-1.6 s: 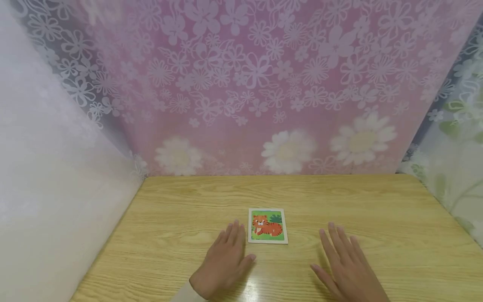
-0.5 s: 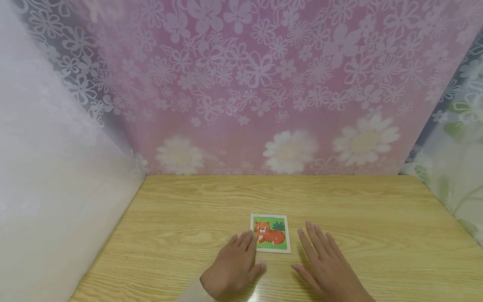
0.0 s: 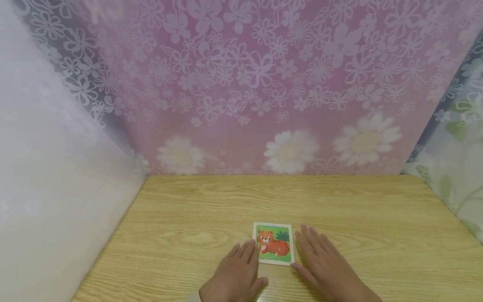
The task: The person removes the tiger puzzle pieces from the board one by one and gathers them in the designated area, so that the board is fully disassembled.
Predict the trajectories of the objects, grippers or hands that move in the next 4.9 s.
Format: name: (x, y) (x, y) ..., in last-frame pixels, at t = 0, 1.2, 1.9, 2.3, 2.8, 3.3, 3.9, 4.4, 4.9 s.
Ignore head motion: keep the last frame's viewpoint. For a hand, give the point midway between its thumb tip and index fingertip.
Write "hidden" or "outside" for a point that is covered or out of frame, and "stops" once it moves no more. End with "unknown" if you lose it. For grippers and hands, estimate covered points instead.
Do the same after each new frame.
left hand: (269, 264) (268, 266) (265, 245) (266, 237) (265, 235) (265, 234) (265, 234) (265, 233) (262, 228)
right hand: (298, 247) (295, 255) (293, 255) (289, 255) (287, 255) stops

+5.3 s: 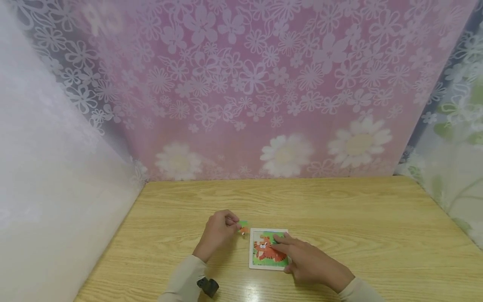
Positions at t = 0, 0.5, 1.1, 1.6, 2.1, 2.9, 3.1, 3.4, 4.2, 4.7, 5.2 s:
green and orange corner puzzle piece with tiger ear: (243, 227) (226, 228) (222, 230) stops
left hand: (245, 224) (228, 225) (225, 228) (224, 227) (225, 227) (258, 241) (263, 246) (262, 247) (262, 247) (261, 245) (256, 238)

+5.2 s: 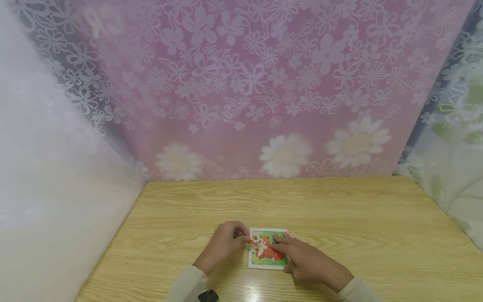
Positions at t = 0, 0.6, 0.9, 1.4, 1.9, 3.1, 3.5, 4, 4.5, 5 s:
puzzle piece with tiger face: (254, 243) (233, 242) (225, 242) (220, 244) (221, 243) hidden hidden (220, 242) stops
left hand: (255, 237) (235, 236) (228, 237) (224, 239) (224, 239) (235, 239) (257, 252) (262, 258) stops

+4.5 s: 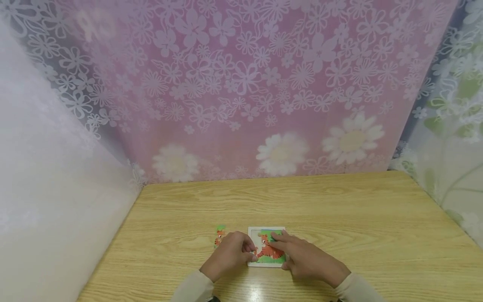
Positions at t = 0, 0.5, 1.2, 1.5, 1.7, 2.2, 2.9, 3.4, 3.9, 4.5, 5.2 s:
corner puzzle piece with tiger paw and grass: (257, 257) (257, 256) (256, 255) (250, 251) (243, 248) (226, 248) (217, 255) stops
left hand: (261, 257) (261, 256) (260, 251) (254, 245) (247, 244) (229, 244) (220, 251) (221, 253) (221, 254) (236, 242) (263, 235)

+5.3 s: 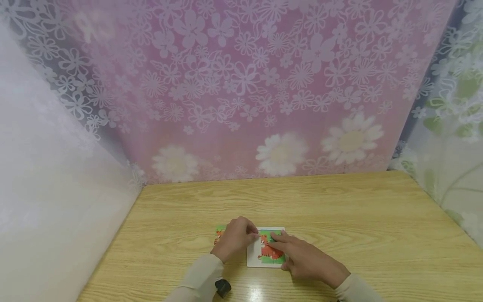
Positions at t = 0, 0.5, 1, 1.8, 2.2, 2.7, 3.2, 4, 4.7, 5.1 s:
green edge puzzle piece with orange tab: (265, 234) (266, 235) (265, 234) (266, 234) (261, 231) (246, 227) (235, 229) (232, 231) stops
left hand: (263, 236) (264, 235) (264, 236) (264, 235) (259, 231) (244, 228) (233, 230) stops

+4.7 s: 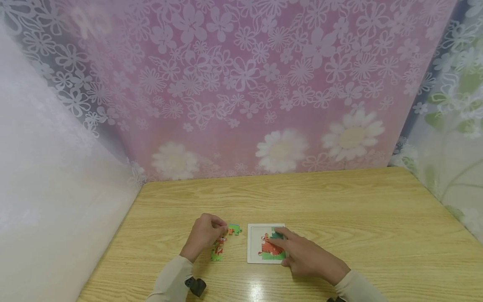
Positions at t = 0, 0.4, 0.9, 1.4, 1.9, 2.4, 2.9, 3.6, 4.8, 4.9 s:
left hand: (233, 228) (233, 228) (242, 230) (266, 238) (268, 239) (268, 240) stops

